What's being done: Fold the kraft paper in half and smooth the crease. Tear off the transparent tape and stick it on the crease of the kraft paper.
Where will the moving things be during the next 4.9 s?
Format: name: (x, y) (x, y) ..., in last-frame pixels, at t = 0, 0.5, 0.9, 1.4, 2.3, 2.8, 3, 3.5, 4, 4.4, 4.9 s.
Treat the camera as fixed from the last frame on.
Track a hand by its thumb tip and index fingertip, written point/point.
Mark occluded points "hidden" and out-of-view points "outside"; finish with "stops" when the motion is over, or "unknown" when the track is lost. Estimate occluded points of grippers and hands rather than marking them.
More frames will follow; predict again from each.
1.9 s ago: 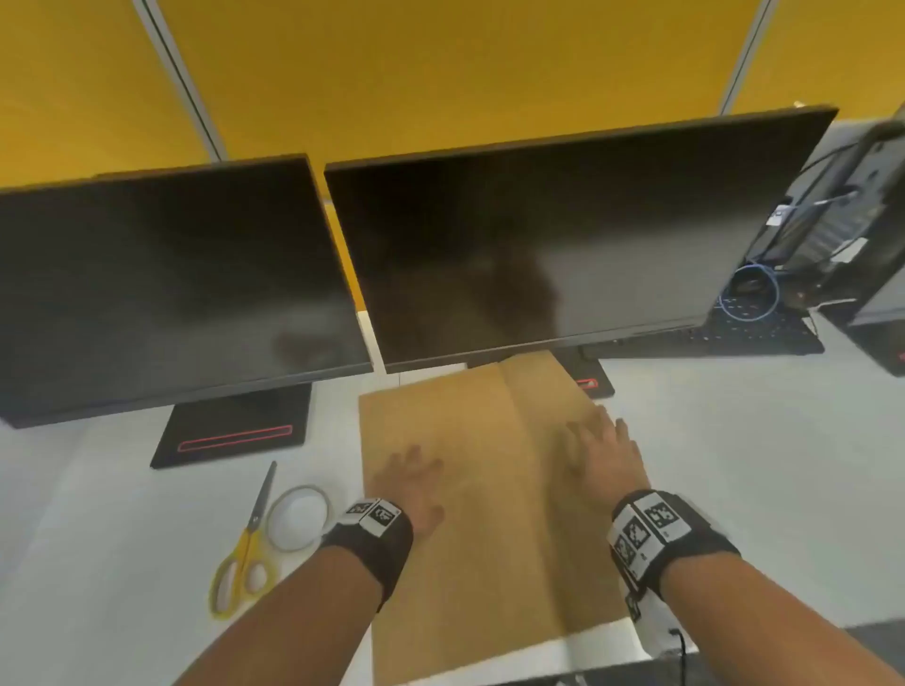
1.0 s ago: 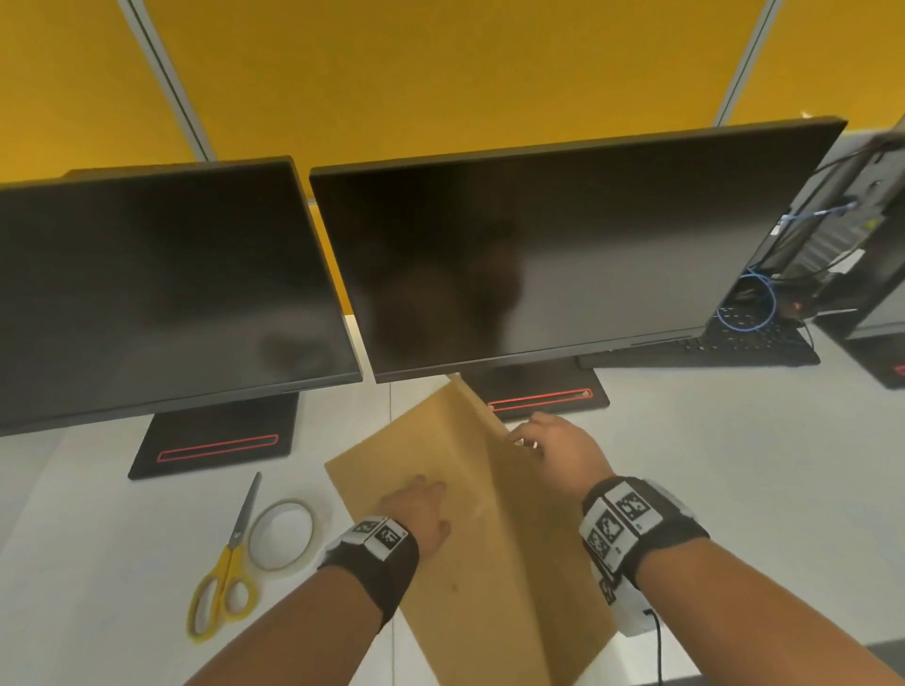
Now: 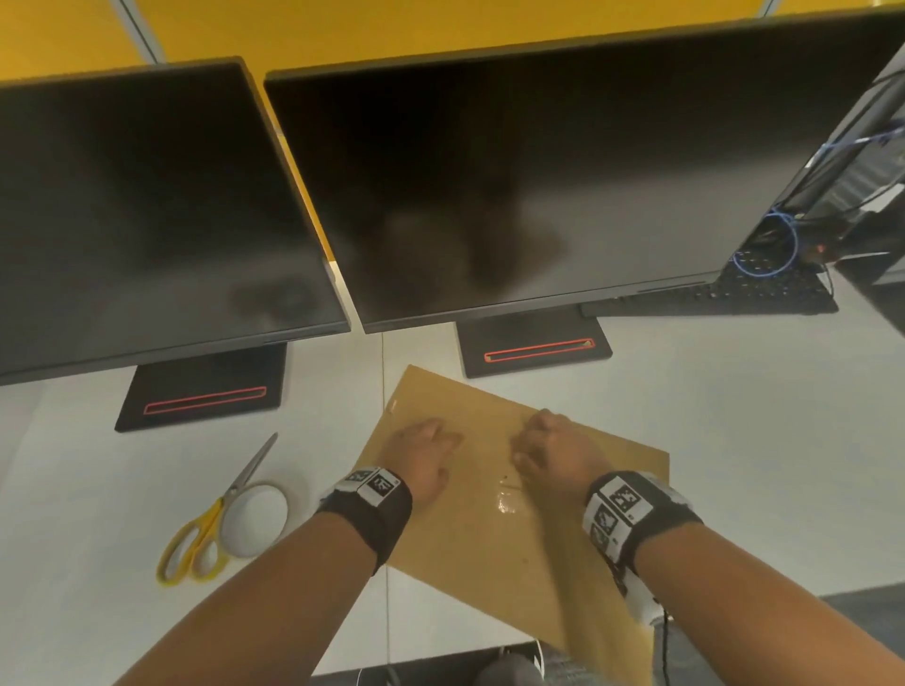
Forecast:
brown kraft paper envelope: (509, 516) (515, 506) (509, 495) (481, 493) (466, 494) stops
roll of transparent tape: (254, 519) (254, 519) (254, 519) (286, 483) (337, 424) (457, 419) (477, 421) (485, 396) (408, 417) (344, 460) (424, 442)
left hand: (445, 465)/(461, 426) (423, 459)/(418, 410) (354, 481)/(326, 451) (307, 514)/(266, 467) (372, 444)/(363, 380) (464, 429)/(448, 369) (476, 431)/(456, 369) (484, 394)/(471, 403) (443, 400)/(430, 424) (431, 406)/(394, 442) (466, 425)/(438, 453)
right hand: (513, 455)/(512, 442) (535, 433)/(542, 399) (533, 416)/(526, 389) (481, 399)/(465, 384) (446, 438)/(440, 421) (447, 424)/(436, 409) (462, 413)/(457, 416) (488, 384)/(482, 393) (495, 381)/(488, 391) (492, 385)/(484, 394) (545, 394)/(532, 399)

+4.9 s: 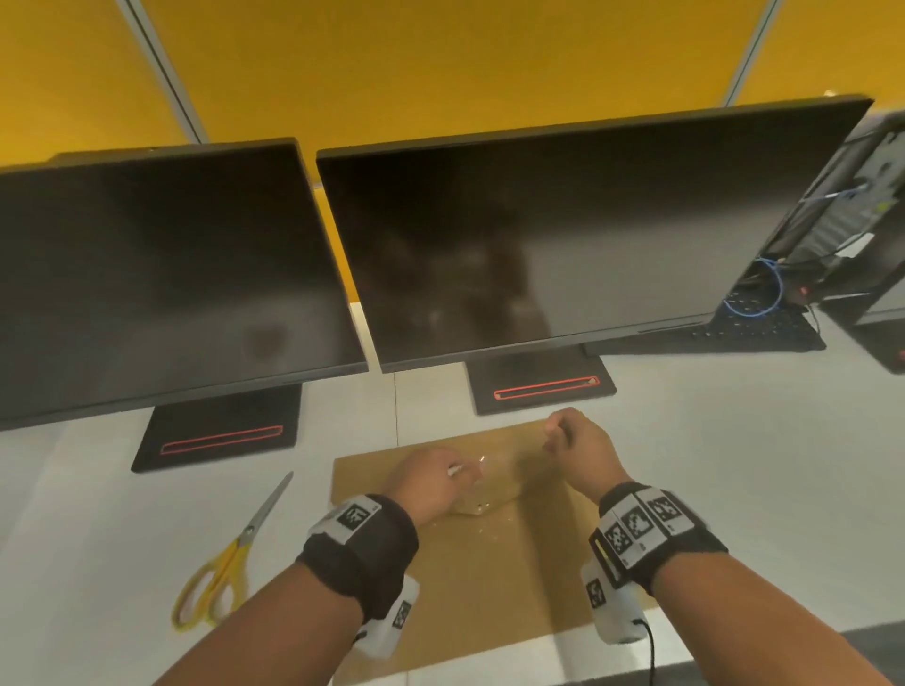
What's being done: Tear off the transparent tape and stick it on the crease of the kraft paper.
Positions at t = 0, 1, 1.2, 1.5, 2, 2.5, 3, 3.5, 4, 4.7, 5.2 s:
roll of transparent tape: (458, 477) (485, 493) (486, 497) (476, 497) (459, 498) (461, 504) (462, 499) (460, 499) (501, 500) (438, 506) (398, 510)
left hand: (483, 461)/(458, 489) (509, 468)/(473, 496) (494, 461)/(477, 492) (506, 467)/(493, 470) (509, 482)/(509, 487) (513, 496)/(515, 498) (515, 489)/(516, 486) (518, 482)/(516, 484) (514, 483)/(490, 500) (444, 493)/(436, 499) (451, 493)/(453, 492)
right hand: (556, 431)/(545, 435) (597, 448)/(593, 455) (601, 444)/(594, 450) (617, 451)/(608, 455) (620, 454)/(611, 461) (614, 456)/(610, 461) (611, 459)/(607, 462) (547, 503)/(540, 510) (519, 495)/(529, 501) (504, 492)/(528, 500) (486, 500)/(525, 476)

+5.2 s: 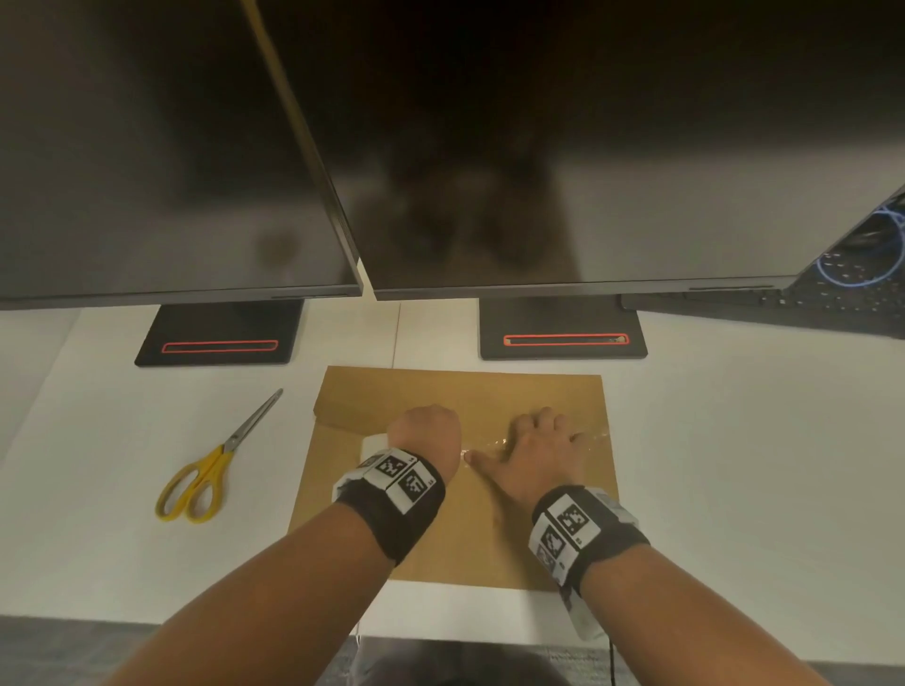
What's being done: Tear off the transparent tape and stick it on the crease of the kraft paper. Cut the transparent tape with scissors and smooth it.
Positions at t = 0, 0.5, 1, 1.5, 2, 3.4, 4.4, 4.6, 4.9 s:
roll of transparent tape: (376, 446) (395, 442) (415, 438) (399, 435) (396, 439) (415, 453) (400, 429) stops
yellow-handled scissors: (213, 463) (213, 463) (213, 463) (213, 463) (178, 477) (501, 429) (517, 474) (506, 468) (506, 468)
left hand: (433, 438)/(437, 437) (446, 442)/(419, 446) (426, 470)/(417, 470) (389, 467)/(395, 461) (271, 415)/(265, 395) (431, 413)/(438, 387) (412, 461)/(435, 416) (416, 460)/(438, 422) (420, 458)/(439, 431)
right hand: (471, 451)/(521, 431) (454, 454)/(493, 445) (455, 456)/(492, 449) (453, 449)/(493, 449) (466, 441)/(496, 452) (496, 447)/(478, 441) (546, 483)/(507, 465) (520, 460)/(492, 455) (530, 465)/(489, 453)

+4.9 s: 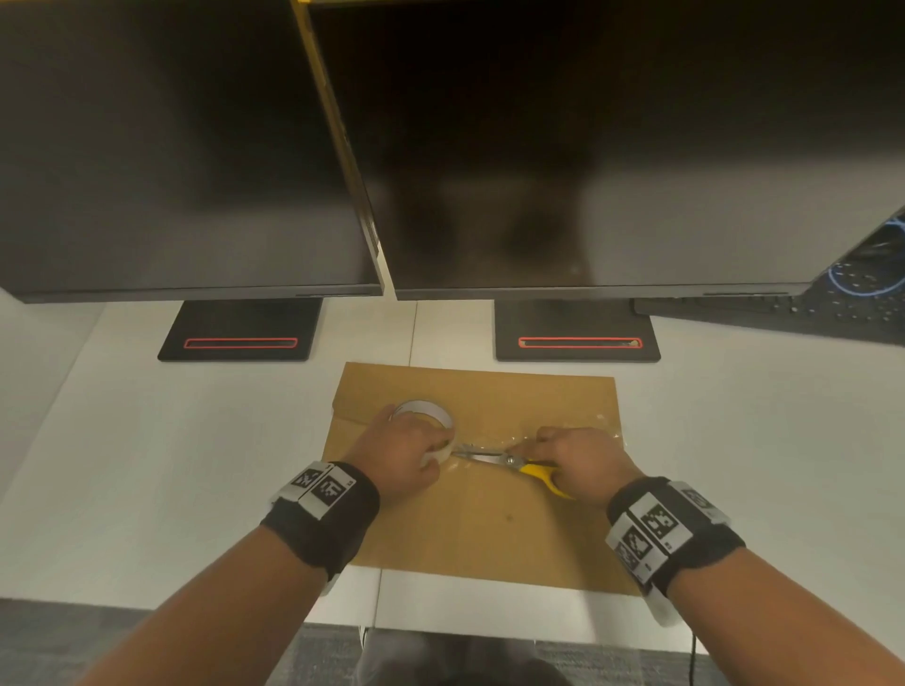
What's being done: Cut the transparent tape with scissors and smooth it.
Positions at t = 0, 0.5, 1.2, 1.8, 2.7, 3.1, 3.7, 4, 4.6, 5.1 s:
roll of transparent tape: (423, 427) (425, 431) (415, 414) (299, 411) (225, 415) stops
yellow-handled scissors: (523, 465) (519, 468) (522, 445) (406, 426) (268, 456) (274, 462) stops
left hand: (438, 455)/(455, 429) (439, 456)/(453, 435) (432, 435)/(440, 414) (312, 440)/(324, 418) (229, 452)/(249, 442) (297, 432)/(312, 410) (472, 497)/(478, 442) (476, 501)/(477, 442) stops
right hand: (545, 464)/(505, 451) (544, 469)/(500, 451) (544, 454)/(508, 429) (427, 445)/(409, 410) (268, 466)/(281, 450) (339, 433)/(342, 428) (479, 485)/(480, 437) (487, 495)/(488, 437) (526, 496)/(580, 421) (525, 499)/(576, 419)

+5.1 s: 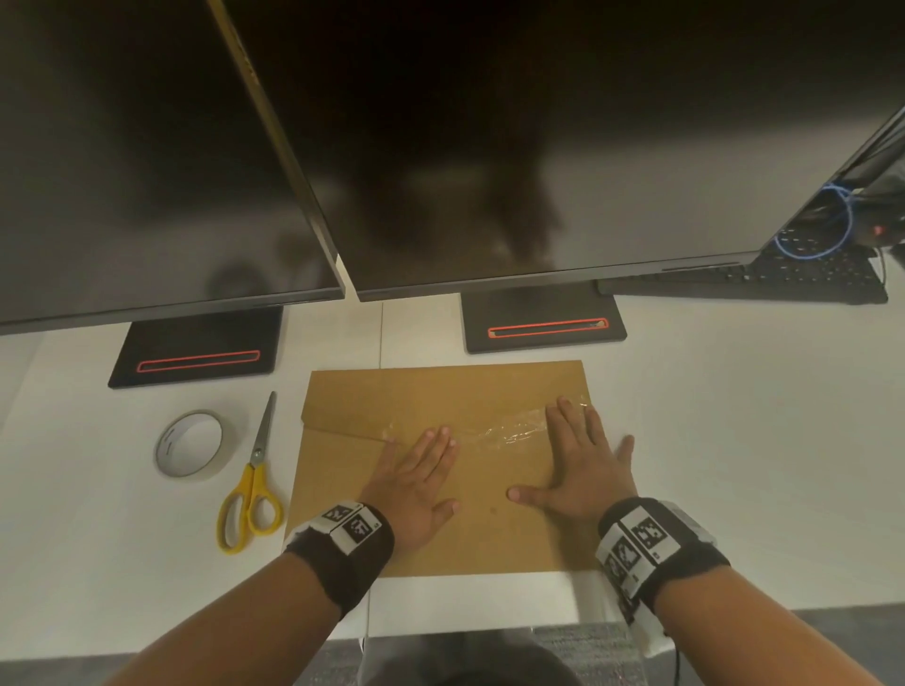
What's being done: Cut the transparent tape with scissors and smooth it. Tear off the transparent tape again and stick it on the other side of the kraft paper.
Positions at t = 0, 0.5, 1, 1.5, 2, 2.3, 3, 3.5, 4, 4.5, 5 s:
roll of transparent tape: (190, 443) (190, 443) (175, 444) (193, 438) (295, 384) (366, 401) (421, 443) (399, 452) (392, 433) (368, 429) (350, 416)
left hand: (460, 501)/(452, 437) (438, 473)/(455, 429) (232, 450)/(215, 400) (216, 460)/(222, 407) (307, 401)/(303, 353) (377, 412)/(370, 373) (429, 426)/(428, 430) (407, 418)/(382, 449) (402, 406)/(382, 430) (387, 416)/(360, 436) (360, 387)/(336, 415)
right hand: (508, 490)/(551, 404) (502, 454)/(510, 403) (426, 469)/(408, 438) (414, 471)/(412, 441) (332, 450)/(345, 417) (371, 445)/(398, 446) (435, 433)/(430, 424) (432, 424)/(429, 436) (410, 430)/(419, 408) (433, 422)/(450, 410) (441, 413)/(463, 405)

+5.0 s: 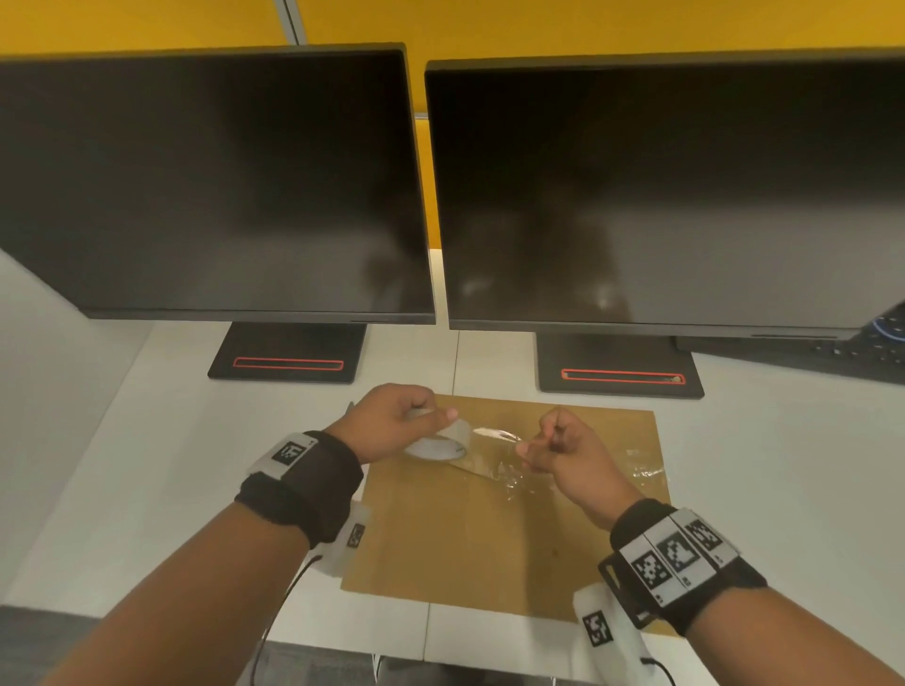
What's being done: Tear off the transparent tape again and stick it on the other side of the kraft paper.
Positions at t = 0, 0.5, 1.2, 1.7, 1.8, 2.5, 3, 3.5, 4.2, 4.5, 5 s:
roll of transparent tape: (437, 437) (411, 433) (392, 432) (383, 426) (384, 432) (351, 426) (330, 422) (336, 421) (337, 424) (337, 423) (366, 429)
left hand: (456, 411)/(423, 434) (438, 393)/(391, 423) (431, 404)/(375, 420) (417, 415)/(381, 415) (420, 410)/(368, 421) (408, 416)/(369, 413) (405, 431)/(382, 427) (408, 432)/(387, 426) (396, 438)/(385, 434) (392, 439)/(384, 437) (393, 425)/(362, 431)
right hand: (520, 447)/(545, 443) (525, 454)/(551, 451) (535, 471)/(562, 464) (536, 472)/(552, 468) (538, 474)/(551, 470) (542, 480)/(553, 473) (534, 482)/(529, 479) (526, 484)/(511, 487) (487, 495)/(454, 461) (455, 491)/(420, 449) (456, 498)/(416, 448)

